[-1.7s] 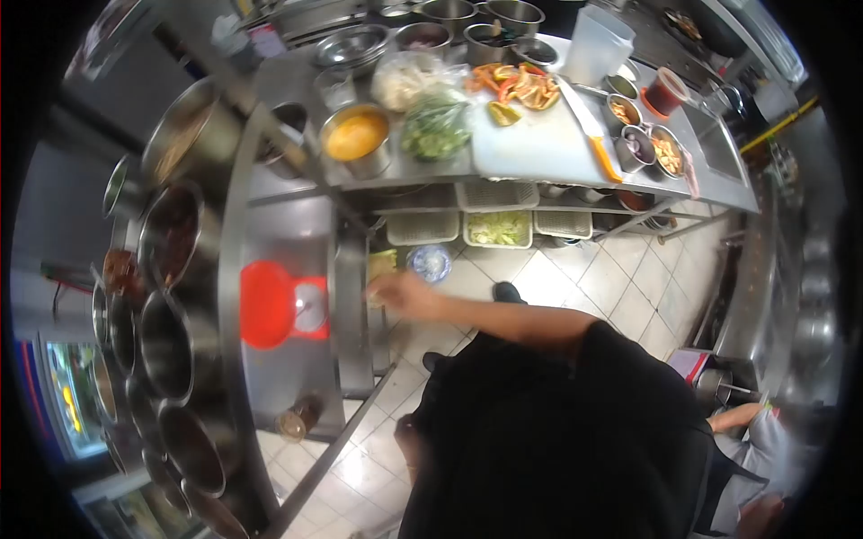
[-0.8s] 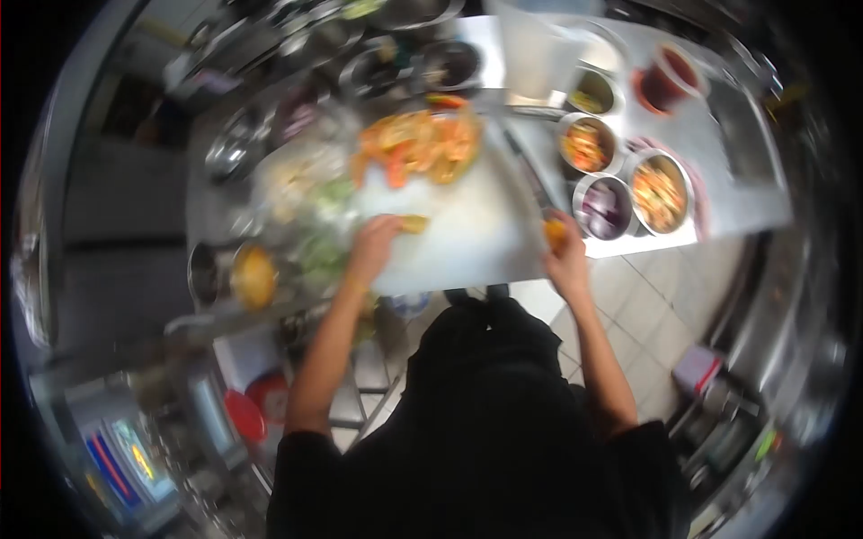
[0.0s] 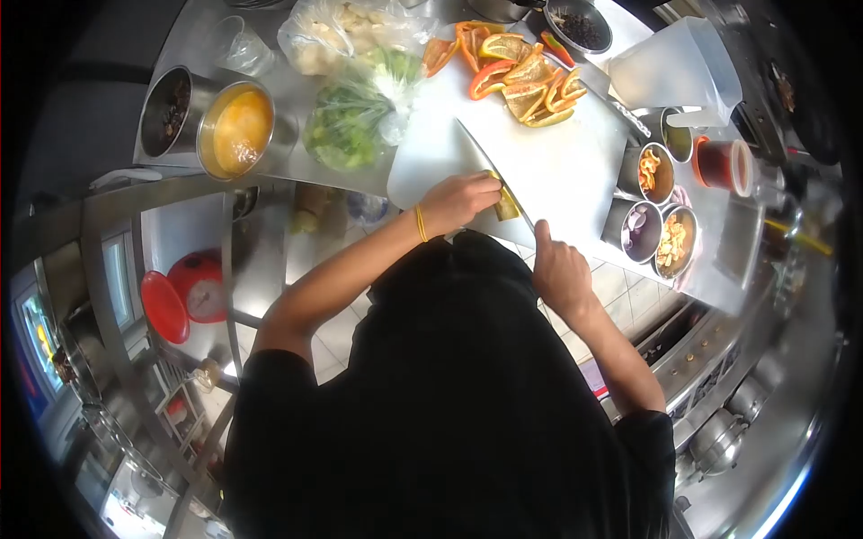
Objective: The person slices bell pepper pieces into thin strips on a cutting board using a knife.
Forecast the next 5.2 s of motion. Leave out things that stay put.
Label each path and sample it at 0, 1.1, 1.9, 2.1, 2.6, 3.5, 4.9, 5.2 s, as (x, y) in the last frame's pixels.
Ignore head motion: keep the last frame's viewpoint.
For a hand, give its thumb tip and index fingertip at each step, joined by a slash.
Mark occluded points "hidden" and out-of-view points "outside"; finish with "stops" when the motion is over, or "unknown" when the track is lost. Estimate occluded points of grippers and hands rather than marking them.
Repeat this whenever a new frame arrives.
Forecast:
chef's knife with orange handle: (511, 197) (511, 189) (498, 205) (497, 199) (497, 214) (485, 196) (630, 246) (633, 226)
yellow-green bell pepper piece: (503, 199) (499, 197) (498, 196) (497, 198) (496, 194) (498, 187) (554, 180) (570, 181)
left hand: (483, 201)/(497, 197) (473, 202)/(487, 200) (469, 204)/(479, 203) (466, 202)/(476, 202) (465, 207)/(477, 205) (464, 206)/(475, 204) (542, 200)/(555, 198) (574, 247)/(585, 222)
right hand: (545, 252)/(544, 236) (538, 240)/(536, 217) (519, 255)/(523, 238) (512, 228)/(518, 215) (520, 259)/(523, 238) (501, 249)/(504, 231) (585, 258)/(597, 244) (573, 255)/(588, 243)

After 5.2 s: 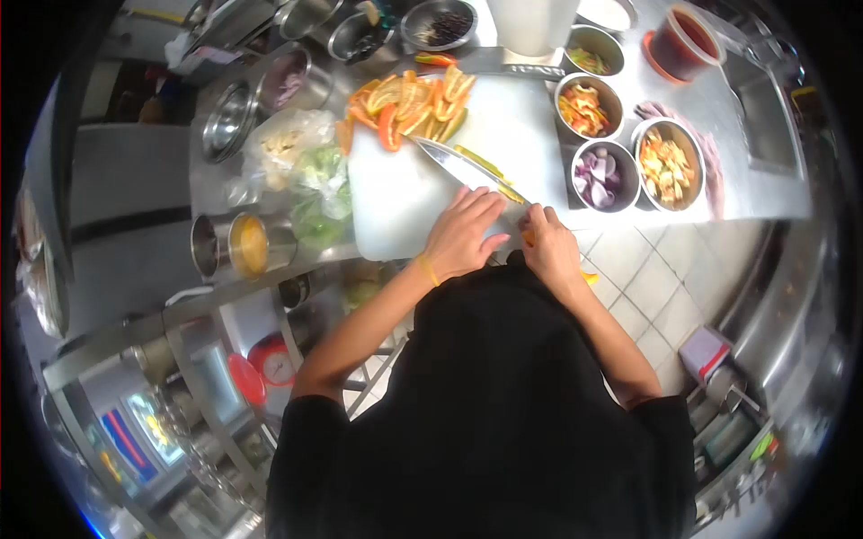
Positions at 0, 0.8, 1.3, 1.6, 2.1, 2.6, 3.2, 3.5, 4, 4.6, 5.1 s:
chef's knife with orange handle: (496, 186) (521, 218) (436, 210) (436, 208) (445, 219) (436, 219) (427, 220) (427, 219) (464, 211) (443, 234) (449, 248)
orange bell pepper piece: hidden (401, 138) (429, 222) (434, 224) (435, 226) (431, 224) (425, 221) (424, 221) (414, 230) (423, 225) (423, 224)
left hand: (501, 233)/(502, 204) (396, 156)/(395, 150) (414, 237)/(424, 230) (419, 233)/(427, 230) (415, 236)/(426, 230) (411, 233)/(420, 231) (404, 228)/(410, 224) (403, 233)/(410, 227) (394, 233)/(403, 227) (400, 228)/(409, 220) (400, 231)/(407, 223)
right hand: (527, 238)/(530, 221) (544, 252)/(547, 240) (473, 231)/(467, 219) (465, 229)/(465, 222) (477, 247)/(472, 234) (464, 243)/(459, 230) (458, 247)/(454, 231) (459, 253)/(455, 235) (487, 248)/(492, 236) (471, 268)/(472, 255) (482, 285)/(480, 270)

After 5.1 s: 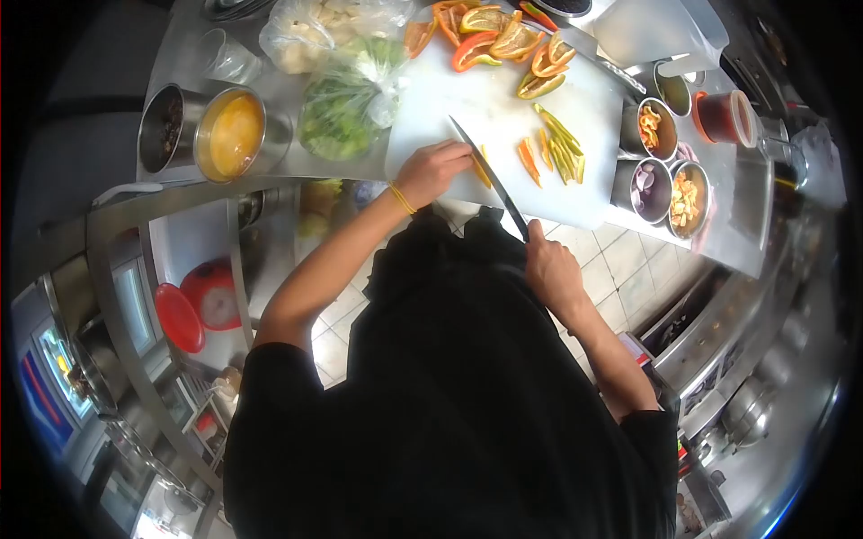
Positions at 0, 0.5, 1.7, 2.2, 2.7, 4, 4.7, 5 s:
chef's knife with orange handle: (507, 202) (488, 179) (523, 203) (572, 191) (561, 200) (520, 162) (506, 165) (520, 170)
orange bell pepper piece: (481, 167) (480, 160) (565, 156) stops
green-orange bell pepper piece: (539, 85) (539, 85) (554, 82) (477, 130) (463, 140) (498, 149) stops
red bell pepper piece: (473, 51) (473, 51) (473, 51) (473, 51) (486, 38) (473, 51) stops
left hand: (454, 166)/(467, 161) (457, 165)/(468, 161) (550, 96)/(549, 84) (468, 128)/(477, 117) (505, 63)/(516, 63) (484, 162)/(499, 165) (471, 169)/(487, 166) (468, 169)/(485, 164)
right hand: (536, 251)/(536, 235) (514, 222)/(514, 202) (546, 247)/(552, 233) (579, 233)/(585, 219) (573, 240)/(580, 227) (552, 206)/(549, 190) (538, 211)/(536, 194) (552, 214)/(549, 199)

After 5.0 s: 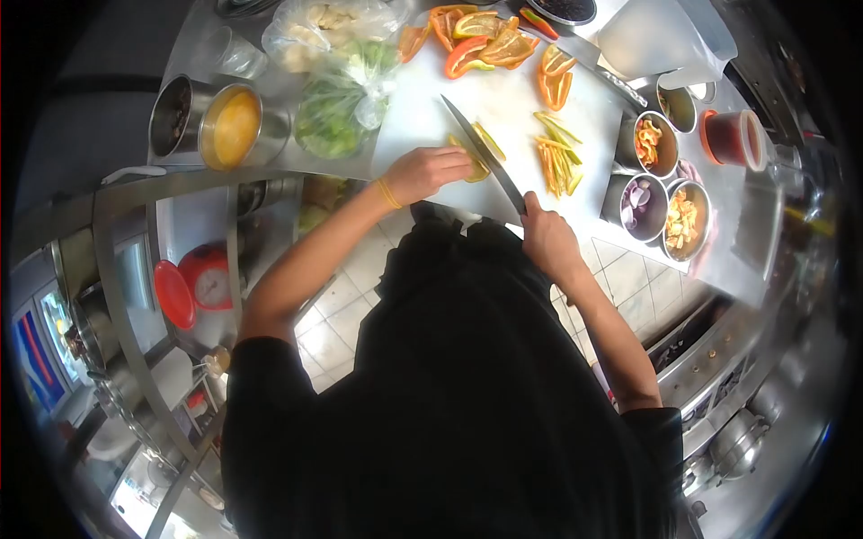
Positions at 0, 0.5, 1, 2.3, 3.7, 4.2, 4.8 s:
chef's knife with orange handle: (503, 178) (494, 179) (489, 176) (485, 181) (485, 188) (482, 191) (481, 181)
left hand: (449, 174)/(466, 170) (453, 176)/(466, 174) (440, 172)/(451, 168) (443, 169)/(457, 165) (435, 166)/(449, 162) stops
right hand: (533, 224)/(531, 209) (529, 228)/(528, 212) (511, 219)/(520, 210) (511, 234)/(511, 221) (508, 240)/(514, 227) (505, 241)/(510, 229) (508, 231)/(510, 222)

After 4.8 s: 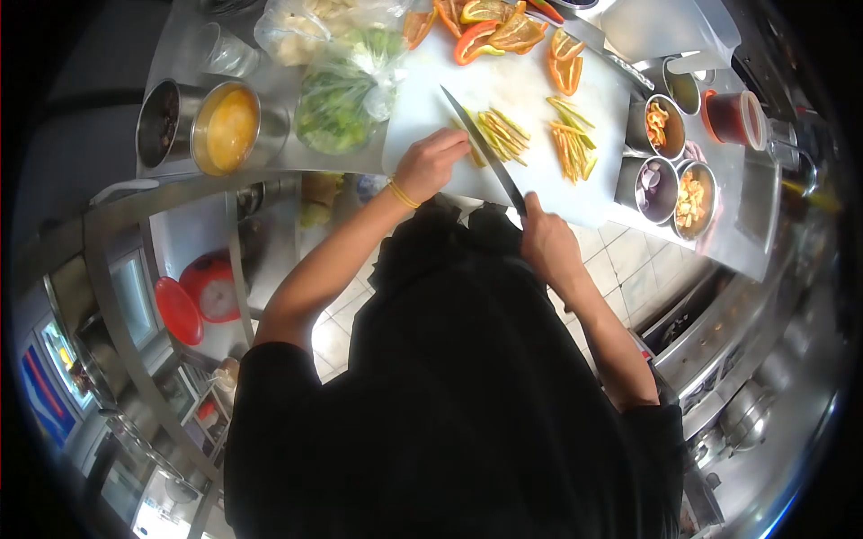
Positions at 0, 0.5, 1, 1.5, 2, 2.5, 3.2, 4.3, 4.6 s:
chef's knife with orange handle: (500, 170) (493, 167) (523, 159) (582, 176) (575, 171) (580, 192) (530, 175) (522, 171) (506, 160)
green-orange bell pepper piece: (494, 139) (491, 138) (520, 130) (593, 145) (598, 152) hidden hidden hidden hidden
red bell pepper piece: (475, 42) (475, 42) (475, 42) (475, 42) (475, 42) (459, 48) (462, 139) (492, 148) (489, 147)
left hand: (452, 152)/(465, 147) (454, 151)/(466, 146) (477, 152)/(488, 151) (586, 162)/(599, 156) (589, 146)/(593, 136) (443, 62)/(460, 50) (434, 151)/(464, 138) (474, 160)/(485, 158) (469, 156)/(482, 152)
right hand: (531, 220)/(532, 210) (529, 221)/(528, 204) (535, 209)/(542, 194) (592, 220)/(603, 203) (588, 219)/(601, 199) (596, 240)/(601, 220) (562, 221)/(563, 210) (560, 233)/(557, 219) (535, 213)/(535, 204)

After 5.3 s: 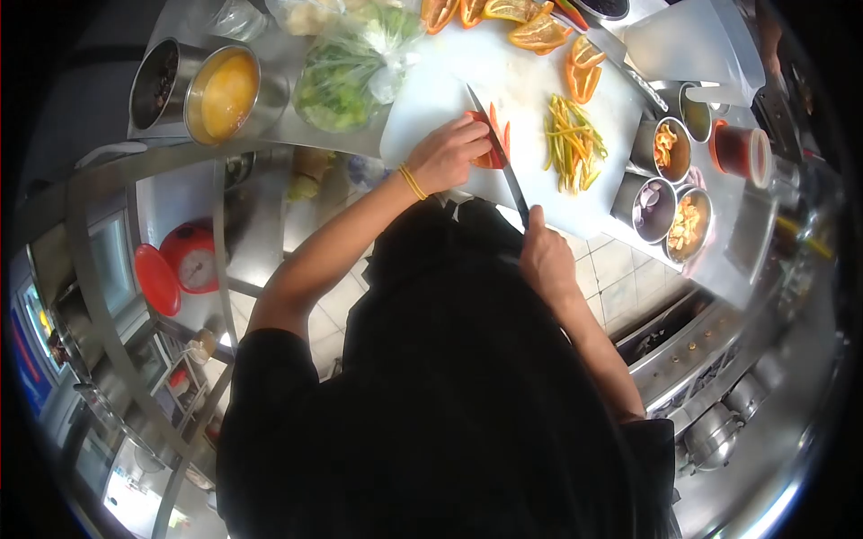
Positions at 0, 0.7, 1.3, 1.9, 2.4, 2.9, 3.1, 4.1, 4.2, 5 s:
chef's knife with orange handle: (512, 181) (502, 149) (511, 183) (506, 174) (504, 173) (494, 168) (481, 150) (470, 158) (472, 167) (467, 158)
red bell pepper piece: (488, 143) (477, 140) (481, 145) (480, 146) (476, 147) (469, 147) (466, 148) (450, 148) stops
left hand: (467, 151)/(484, 149) (459, 146)/(475, 141) (457, 141)/(474, 140) (455, 140)/(472, 139) (451, 142)/(469, 140) (452, 144)/(466, 141) (449, 140)/(465, 139) (431, 140)/(448, 138) stops
right hand: (532, 239)/(534, 224) (520, 194)/(525, 183) (536, 243)/(538, 234) (532, 230)/(533, 213) (527, 235)/(529, 217) (517, 233)/(519, 211) (500, 203)/(503, 188) (492, 219)/(495, 203) (491, 229)/(495, 214) (487, 219)/(490, 200)

